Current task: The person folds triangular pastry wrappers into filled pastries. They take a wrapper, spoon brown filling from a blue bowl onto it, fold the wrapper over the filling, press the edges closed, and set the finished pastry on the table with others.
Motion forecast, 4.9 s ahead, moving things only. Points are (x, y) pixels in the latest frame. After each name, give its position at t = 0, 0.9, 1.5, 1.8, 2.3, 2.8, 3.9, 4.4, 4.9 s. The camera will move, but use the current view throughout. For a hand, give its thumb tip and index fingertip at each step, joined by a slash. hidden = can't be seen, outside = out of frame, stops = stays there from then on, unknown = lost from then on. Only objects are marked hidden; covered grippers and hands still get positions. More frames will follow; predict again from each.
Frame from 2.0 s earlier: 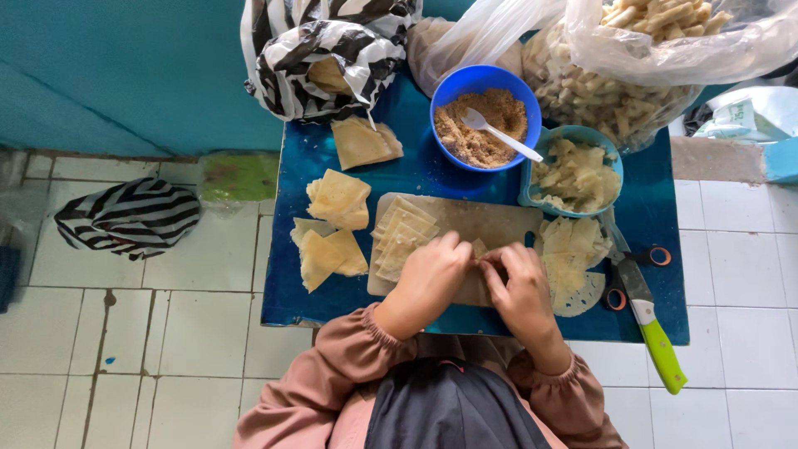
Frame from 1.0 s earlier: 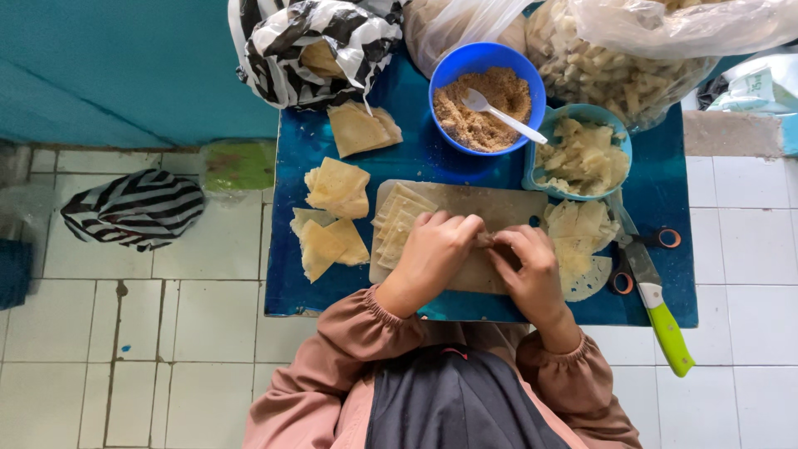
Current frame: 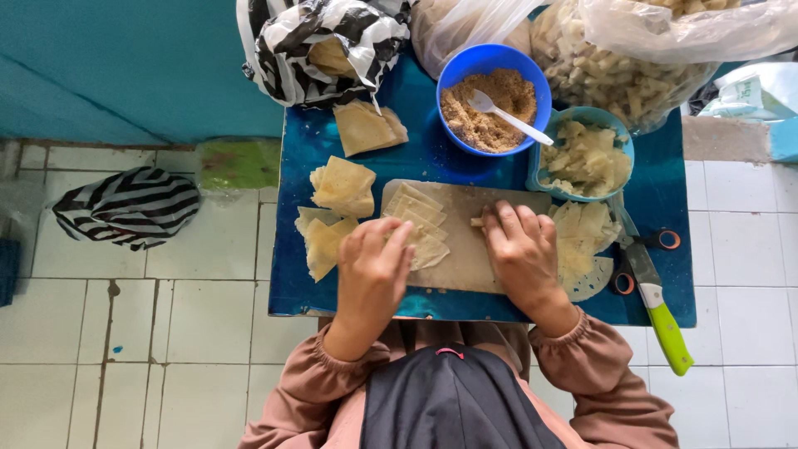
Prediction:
left hand: (411, 248)/(407, 223) (382, 252)/(380, 233) (383, 249)/(383, 228) (384, 248)/(384, 228) (382, 257)/(357, 285) (380, 250)/(373, 249) stops
right hand: (486, 227)/(486, 207) (659, 87)/(660, 75) (451, 268)/(454, 254) (451, 265)/(453, 250) (451, 268)/(452, 254) (447, 272)/(446, 256) (444, 275)/(439, 257) (443, 273)/(438, 255) (443, 268)/(440, 250)

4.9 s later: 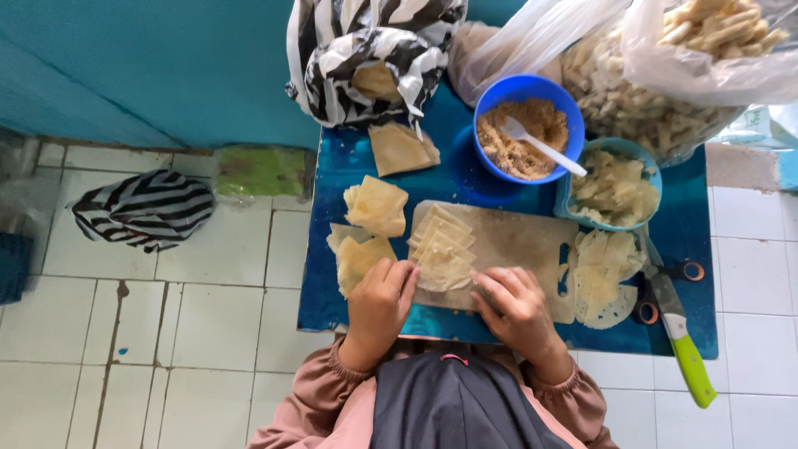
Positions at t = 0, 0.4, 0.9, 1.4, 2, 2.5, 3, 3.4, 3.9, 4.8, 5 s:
white plastic spoon: (541, 146) (541, 146) (541, 146) (541, 146) (541, 146) (541, 146) (536, 148) (535, 128) (550, 133) (587, 176) (581, 240)
triangular pastry wrapper: (444, 271) (444, 271) (444, 271) (444, 271) (472, 277) (514, 288) (526, 287) (521, 284) (510, 282) stops
left hand: (417, 272)/(412, 271) (420, 267)/(414, 265) (418, 269)/(413, 266) (417, 268)/(413, 265) (426, 265)/(420, 265) (482, 295)/(473, 285) (503, 293)/(500, 291) (499, 293)/(503, 280) (485, 291)/(495, 277) stops
right hand: (475, 294)/(475, 276) (478, 290)/(478, 271) (476, 288)/(475, 271) (479, 293)/(476, 280) (507, 300)/(501, 288) (555, 296)/(559, 279) (572, 159)/(576, 147) (547, 127)/(550, 119) (587, 124)/(574, 127) (654, 172)/(634, 173) (643, 239)/(623, 238)

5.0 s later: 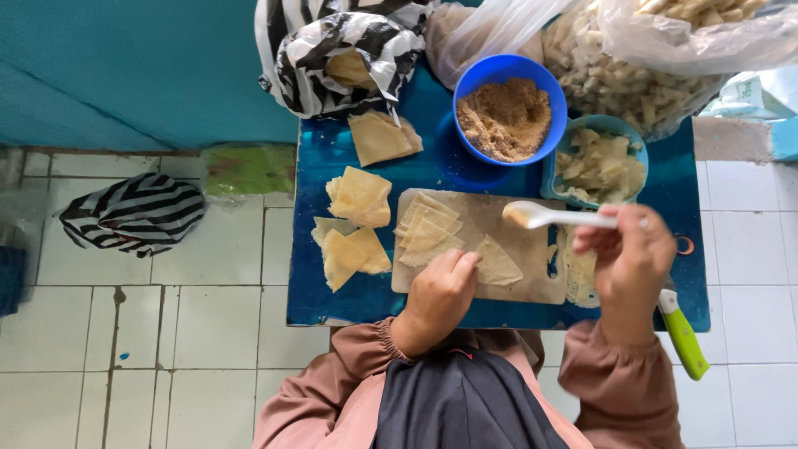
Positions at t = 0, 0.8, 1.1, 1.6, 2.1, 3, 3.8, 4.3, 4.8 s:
white plastic spoon: (569, 217) (511, 285) (552, 221) (508, 128) stops
left hand: (473, 270)/(478, 257) (480, 276)/(481, 252) (485, 277)/(487, 259) (477, 278)/(483, 268) (472, 281)/(483, 267) (474, 283)/(485, 270) (474, 283)/(482, 272) (481, 288)/(482, 274) (480, 290)/(486, 273)
right hand: (629, 212)/(609, 212) (550, 330)/(548, 316) (584, 255)/(584, 245) (541, 149)/(552, 128) (508, 267)/(517, 267) (516, 270)/(512, 255) (495, 282)/(497, 274) (499, 276)/(501, 271) (513, 281)/(498, 264)

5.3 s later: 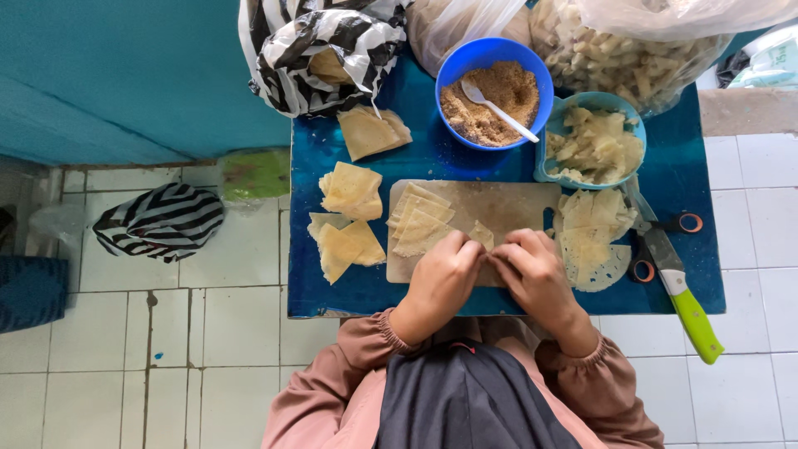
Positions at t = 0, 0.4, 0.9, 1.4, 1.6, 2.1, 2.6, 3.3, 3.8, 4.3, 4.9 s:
triangular pastry wrapper: (483, 241) (483, 237) (483, 235) (481, 234) (482, 235) (489, 248) (484, 246) (488, 210) hidden hidden hidden
left hand: (480, 258)/(480, 253) (476, 257)/(476, 252) (479, 249)/(474, 246) (467, 261)/(474, 247) (468, 254)/(471, 245) (475, 259)/(481, 240) (465, 265)/(474, 235) (434, 253)/(444, 217) (436, 255)/(446, 225) (450, 265)/(454, 240) (438, 256)/(444, 230)
right hand: (494, 261)/(495, 252) (494, 258)/(492, 249) (492, 250)/(493, 245) (492, 250)/(494, 241) (488, 255)/(487, 243) (491, 260)/(489, 247) (493, 255)/(490, 236) (497, 223)/(498, 207) (743, 31)/outside (462, 244)/(455, 236) (462, 243)/(459, 241)

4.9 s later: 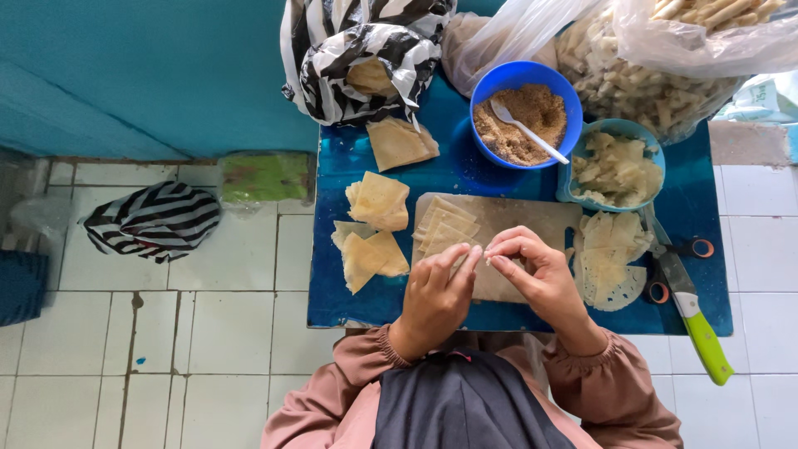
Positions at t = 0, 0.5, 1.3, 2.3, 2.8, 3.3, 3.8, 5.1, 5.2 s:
white plastic spoon: (527, 131) (527, 131) (527, 131) (547, 122) (544, 111) (563, 115) (583, 127) (551, 277) (541, 282)
triangular pastry wrapper: (445, 243) (445, 243) (487, 258) (510, 252) (500, 250) (497, 251) (499, 255) (515, 270) (514, 270)
left hand: (470, 273)/(480, 248) (429, 258)/(428, 232) (429, 241)/(424, 235) (495, 263)/(492, 259) (485, 262)/(492, 239) (483, 263)/(489, 240) (480, 264)/(488, 241) (486, 269)/(490, 248) (487, 269)/(489, 247)
right hand: (494, 261)/(491, 259) (592, 224)/(583, 195) (519, 278)/(512, 267) (568, 126)/(570, 118) (563, 99)/(551, 103) (590, 103)/(577, 106) (624, 118)/(605, 120) (584, 297)/(570, 278) (570, 305)/(557, 290)

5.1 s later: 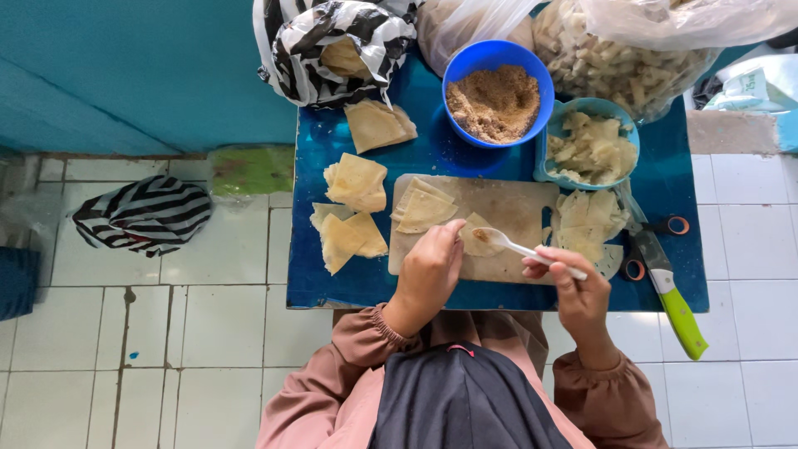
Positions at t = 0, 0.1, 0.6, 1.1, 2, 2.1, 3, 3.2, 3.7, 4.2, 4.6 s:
white plastic spoon: (526, 252) (516, 257) (519, 247) (516, 94) (496, 110) stops
right hand: (555, 268)/(542, 250) (540, 275)/(529, 261) (534, 270)/(534, 262) (537, 109)/(529, 90) (498, 239)/(505, 234) (497, 239)/(504, 237) (501, 233)/(498, 221) (494, 236)/(495, 218) (485, 245)/(492, 230) (498, 236)/(501, 230) (488, 237)/(491, 222)

